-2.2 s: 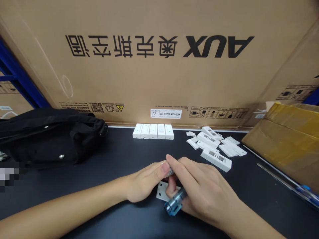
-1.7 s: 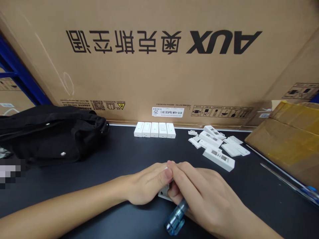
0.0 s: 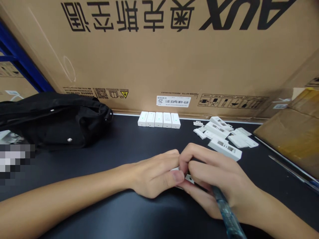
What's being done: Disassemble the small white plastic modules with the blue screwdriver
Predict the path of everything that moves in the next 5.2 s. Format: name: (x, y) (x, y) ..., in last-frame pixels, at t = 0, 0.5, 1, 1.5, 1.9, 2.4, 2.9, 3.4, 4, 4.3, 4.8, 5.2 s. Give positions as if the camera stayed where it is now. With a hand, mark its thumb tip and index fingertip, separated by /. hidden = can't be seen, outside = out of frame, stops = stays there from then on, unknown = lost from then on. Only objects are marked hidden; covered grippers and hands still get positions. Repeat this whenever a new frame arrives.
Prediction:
blue screwdriver: (223, 204) (221, 210) (201, 183) (186, 164) (188, 160) (188, 162) (203, 155) (204, 152) (204, 164) (214, 168) (219, 167) (218, 161)
small white contact holder: (179, 174) (182, 181) (177, 158) (175, 148) (175, 143) (170, 141) (166, 140) (164, 138) (172, 137) (180, 143) (178, 143) (180, 148)
small white inner cover: (188, 179) (190, 185) (179, 156) (176, 148) (177, 144) (174, 145) (182, 147) (184, 147) (195, 162) (209, 166) (215, 169) (216, 166)
left hand: (185, 179)/(184, 185) (188, 184)/(191, 196) (177, 143)/(178, 166) (174, 133)/(170, 158) (168, 130)/(175, 151) (163, 129)/(174, 144) (160, 130)/(174, 144) (159, 127)/(173, 142) (169, 127)/(180, 136) (184, 148)/(187, 141) (179, 147)/(183, 140) (180, 154)/(182, 150)
right hand: (186, 175)/(208, 191) (184, 180)/(202, 199) (182, 158)/(192, 168) (178, 152)/(174, 149) (181, 148)/(175, 146) (178, 150)/(173, 142) (181, 152)/(184, 145) (184, 151)/(185, 147) (203, 165)/(201, 164) (216, 171)/(217, 171) (220, 171)/(221, 171) (213, 167)/(213, 162)

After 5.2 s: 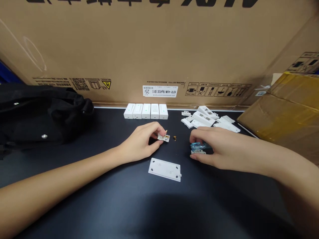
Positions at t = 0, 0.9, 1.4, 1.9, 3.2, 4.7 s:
blue screwdriver: (200, 147) (210, 123) (208, 130) (203, 129) hidden (206, 141)
left hand: (164, 143)/(166, 139) (164, 138)/(157, 135) (163, 133)/(161, 131) (163, 133)/(162, 131) (160, 138)/(158, 138) (177, 133)/(175, 130)
right hand: (195, 153)/(196, 148) (194, 127)/(191, 127) (194, 133)/(193, 132) (190, 134)/(187, 134) unknown

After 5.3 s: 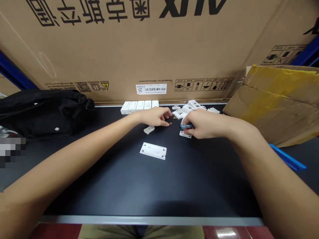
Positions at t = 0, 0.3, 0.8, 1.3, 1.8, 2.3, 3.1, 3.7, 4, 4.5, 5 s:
blue screwdriver: (187, 126) (184, 126) (176, 127) (170, 129) (171, 130) (167, 131) (165, 129) (170, 129) (169, 127) (167, 127) (170, 126)
small white inner cover: (185, 134) (182, 133) (171, 133) (164, 135) (164, 137) (161, 136) stops
left hand: (169, 125)/(172, 118) (175, 120)/(175, 115) (166, 140)/(167, 137) (162, 135)/(164, 132) (163, 143)/(167, 129) (164, 143)/(163, 132) (163, 141)/(162, 130) (164, 141)/(163, 130) (164, 141)/(162, 131) (164, 141)/(162, 130) (155, 133)/(159, 126)
right hand: (188, 131)/(194, 133) (185, 131)/(190, 133) (181, 130)/(177, 134) (172, 132)/(166, 135) (173, 133)/(170, 136) (170, 134)/(170, 137) (169, 133)/(166, 136) (168, 134)/(165, 137) (167, 134)/(161, 135) (165, 132)/(158, 133) (164, 135)/(163, 130)

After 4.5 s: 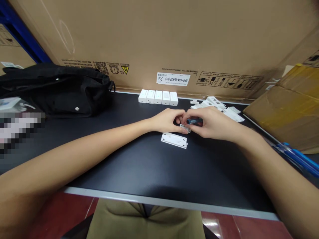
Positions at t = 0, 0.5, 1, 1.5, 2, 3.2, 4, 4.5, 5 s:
blue screwdriver: (194, 121) (198, 119) (211, 117) (187, 133) (197, 124) (199, 119) (192, 121) (190, 124) (226, 100)
small white contact holder: hidden hidden (170, 121) (173, 118) (175, 117) hidden hidden hidden hidden
small white inner cover: (185, 128) (187, 127) (207, 124) hidden hidden hidden hidden hidden hidden
flat white base plate with four holes: (174, 140) (174, 140) (174, 140) (177, 135) (192, 122) (193, 116) hidden hidden (198, 119)
white rectangular plastic module: (143, 96) (143, 96) (143, 96) (143, 96) (143, 96) (143, 96) (143, 96) (142, 97) (139, 104)
left hand: (187, 134)/(184, 123) (181, 125)/(183, 118) (171, 120)/(174, 116) (173, 114)/(175, 113) (176, 118)/(172, 119) (171, 113)/(176, 109) (167, 106)/(170, 101) (145, 104)/(144, 98) (145, 109)/(144, 104)
right hand: (192, 125)/(183, 125) (190, 128)/(187, 123) (202, 122)/(211, 122) (182, 142)/(183, 137) (190, 128)/(199, 131) (195, 119)/(199, 121) (191, 120)/(190, 114) (188, 122)/(189, 115) (218, 100)/(220, 102)

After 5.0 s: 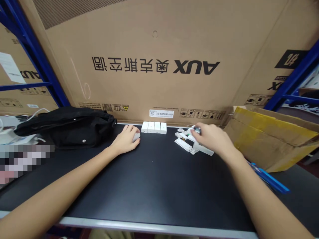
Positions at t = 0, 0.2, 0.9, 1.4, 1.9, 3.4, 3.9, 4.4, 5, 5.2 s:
blue screwdriver: (197, 131) (200, 133) (199, 139) (191, 142) (195, 139) (172, 166) (168, 160) (177, 144) (171, 146) (171, 146)
white rectangular plastic module: (135, 134) (138, 135) (140, 140) (140, 141) (142, 141) (145, 144) (145, 144) (148, 145) stops
left hand: (139, 139)/(139, 135) (140, 140)/(142, 135) (141, 145)/(146, 139) (141, 145)/(146, 140) (146, 147)/(147, 138) (145, 149)/(149, 140) (150, 149)/(149, 140) (151, 153)/(151, 141) (152, 154)/(152, 142) (153, 155)/(151, 147)
right hand: (191, 131)/(195, 132) (195, 134)/(201, 137) (191, 141)/(195, 140) (188, 145)/(192, 147) (190, 142)/(195, 143) (169, 173)/(166, 182) (165, 163)/(159, 166) (169, 137)/(163, 141) (162, 146)/(161, 148) (162, 146)/(161, 148)

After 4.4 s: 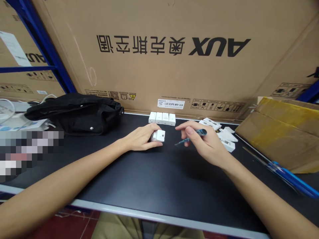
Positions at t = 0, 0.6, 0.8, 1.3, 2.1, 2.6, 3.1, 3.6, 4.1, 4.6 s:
blue screwdriver: (193, 136) (186, 138) (186, 138) (187, 132) (185, 141) (181, 148) (182, 141) (189, 134) (184, 137) (183, 139)
white rectangular plastic module: (158, 136) (159, 137) (158, 137) (158, 139) (156, 141) (160, 142) (161, 140) (160, 139) (162, 141) (158, 133)
left hand: (160, 144)/(160, 132) (162, 145)/(161, 133) (163, 146)/(160, 138) (162, 145)/(157, 138) (161, 145)/(155, 140) (161, 147)/(160, 141) (162, 145)/(167, 134) (165, 146)/(164, 136) (167, 150)/(165, 142) (163, 138)/(160, 131)
right hand: (185, 128)/(176, 132) (177, 137)/(174, 139) (176, 137)/(174, 140) (179, 128)/(179, 134) (175, 137)/(176, 153) (170, 145)/(180, 151) (172, 138)/(182, 145) (181, 129)/(181, 138) (175, 136)/(175, 143) (176, 139)/(178, 146)

